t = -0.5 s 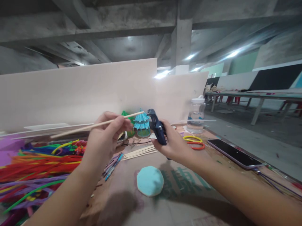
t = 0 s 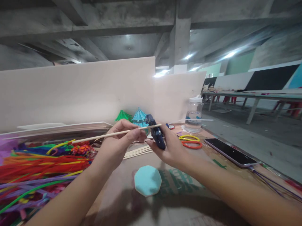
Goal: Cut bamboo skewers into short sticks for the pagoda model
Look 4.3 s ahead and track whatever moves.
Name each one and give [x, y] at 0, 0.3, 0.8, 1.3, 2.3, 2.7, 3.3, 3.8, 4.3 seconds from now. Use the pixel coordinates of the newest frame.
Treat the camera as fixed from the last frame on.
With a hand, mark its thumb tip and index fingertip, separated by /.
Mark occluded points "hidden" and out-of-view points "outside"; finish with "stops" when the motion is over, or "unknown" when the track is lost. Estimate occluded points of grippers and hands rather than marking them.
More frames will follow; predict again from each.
dark blue cutting pliers: [155, 131] [156, 131] [159, 127] [157, 123] [156, 124] [156, 123] [155, 125] [143, 136] [151, 123]
long bamboo skewer: [118, 133] [117, 133] [128, 131] [135, 129] [135, 130] [136, 130] [135, 131] [132, 129] [129, 127]
left hand: [146, 132]/[134, 131] [146, 132]/[133, 131] [145, 131]/[144, 135] [135, 129]/[137, 128] [136, 133]/[137, 132] [136, 132]/[135, 131] [138, 131]/[137, 129] [145, 137]/[138, 129] [134, 125]/[132, 124]
right hand: [147, 140]/[148, 127] [149, 140]/[149, 128] [152, 135]/[153, 124] [150, 134]/[152, 133] [148, 137]/[147, 130] [149, 136]/[148, 130] [148, 137]/[149, 135] [142, 149]/[144, 134] [152, 134]/[154, 133]

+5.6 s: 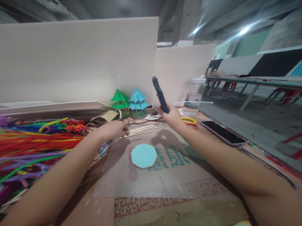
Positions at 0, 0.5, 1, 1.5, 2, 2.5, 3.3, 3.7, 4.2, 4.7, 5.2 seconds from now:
dark blue cutting pliers: [160, 95] [157, 94] [156, 96] [152, 102] [156, 97] [155, 98] [153, 104] stops
long bamboo skewer: [123, 125] [122, 149] stops
bamboo stick: hidden hidden [118, 88] [124, 88] [112, 98] [126, 86] [132, 90] [132, 94] [135, 100] stops
left hand: [127, 132]/[126, 136] [133, 137]/[135, 138] [116, 92]/[120, 99] [121, 95]/[123, 100] [122, 102]/[126, 100] [126, 98]/[126, 94] [124, 101]/[128, 102] [122, 105]/[129, 105] [124, 108]/[132, 109] stops
right hand: [156, 109]/[159, 110] [154, 109]/[156, 110] [152, 109]/[153, 107] [148, 111]/[150, 104] [151, 110]/[154, 104] [152, 111]/[154, 105] [151, 112]/[154, 99] [152, 110]/[155, 99] [153, 111]/[155, 99] [152, 113]/[154, 102] [152, 112]/[154, 101]

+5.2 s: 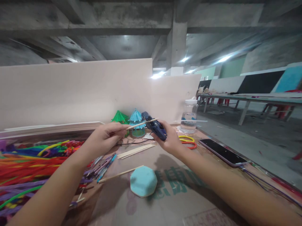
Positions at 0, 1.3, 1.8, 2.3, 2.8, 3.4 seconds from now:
dark blue cutting pliers: [154, 126] [155, 125] [149, 139] [157, 135] stops
bamboo stick: [136, 126] hidden [137, 160] stops
bunch of bamboo sticks: [136, 151] [136, 151] [136, 151] [136, 151] [144, 150] [142, 145]
left hand: [125, 132]/[132, 132] [155, 164]/[159, 166] outside [137, 154]/[135, 155] [133, 153]/[132, 154] [128, 151]/[132, 143]
right hand: [152, 134]/[153, 123] [156, 135]/[158, 130] [154, 148]/[154, 139] [156, 144]/[158, 139] stops

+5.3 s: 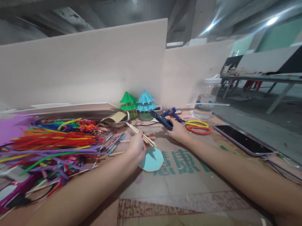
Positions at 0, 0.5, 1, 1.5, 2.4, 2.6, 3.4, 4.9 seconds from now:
dark blue cutting pliers: [161, 120] [162, 120] [151, 85] [155, 74] [161, 119] [161, 115] [167, 113] [168, 114]
bunch of bamboo sticks: [141, 134] [143, 123] stops
bamboo stick: hidden hidden hidden hidden [139, 106] [141, 105] [148, 112] [150, 111]
left hand: [140, 124]/[143, 125] [139, 122]/[145, 124] [176, 148]/[181, 148] outside [133, 111]/[136, 112] [135, 111]/[140, 114] [136, 116]/[141, 120] [136, 116]/[143, 118]
right hand: [162, 128]/[163, 122] [163, 128]/[163, 121] [154, 100]/[159, 93] [153, 96]/[156, 95] [160, 126]/[162, 116] [160, 123]/[163, 110] [164, 121]/[167, 108] [164, 121]/[166, 115]

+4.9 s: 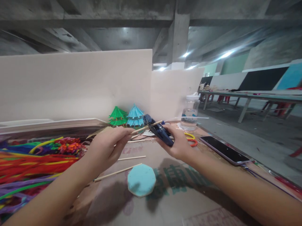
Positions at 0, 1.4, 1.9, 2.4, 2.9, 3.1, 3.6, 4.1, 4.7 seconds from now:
dark blue cutting pliers: [159, 131] [160, 131] [158, 133] [157, 133] [160, 141] [160, 135] stops
bamboo stick: hidden [138, 140] [140, 139] [140, 137] [129, 151] [128, 155] stops
bamboo stick: hidden hidden hidden hidden hidden hidden hidden [129, 120] [138, 125]
left hand: [128, 135]/[135, 136] [135, 139]/[138, 140] [136, 140]/[137, 141] [134, 139]/[136, 140] [128, 149]/[128, 151] [128, 148]/[129, 147] [130, 149]/[130, 145] [119, 128]/[122, 128] [128, 131]/[129, 132]
right hand: [156, 138]/[157, 132] [156, 139]/[159, 143] [155, 141]/[157, 143] [155, 141]/[158, 145] [156, 147]/[157, 142] [156, 143]/[158, 141] [155, 142]/[158, 141] [155, 140]/[158, 138] [155, 140]/[158, 133]

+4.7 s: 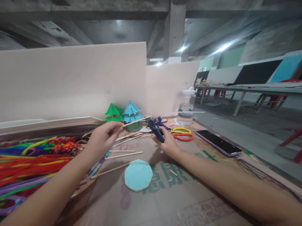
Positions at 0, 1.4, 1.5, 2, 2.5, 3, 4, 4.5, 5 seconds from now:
bamboo stick: [133, 122] [140, 129] [140, 129] [138, 128] [138, 128] [137, 128] [133, 128] [129, 149] [128, 153]
left hand: [122, 129]/[124, 129] [127, 134]/[130, 136] [127, 135]/[130, 136] [128, 135]/[130, 136] [128, 135]/[129, 136] [128, 134]/[130, 135] [124, 133]/[126, 135] [123, 144]/[123, 146] [123, 144]/[122, 139]
right hand: [151, 136]/[154, 130] [152, 137]/[155, 138] [152, 137]/[155, 138] [153, 137]/[157, 141] [152, 137]/[158, 141] [152, 136]/[156, 140] [150, 133]/[152, 135] [153, 133]/[156, 134] [154, 134]/[156, 135]

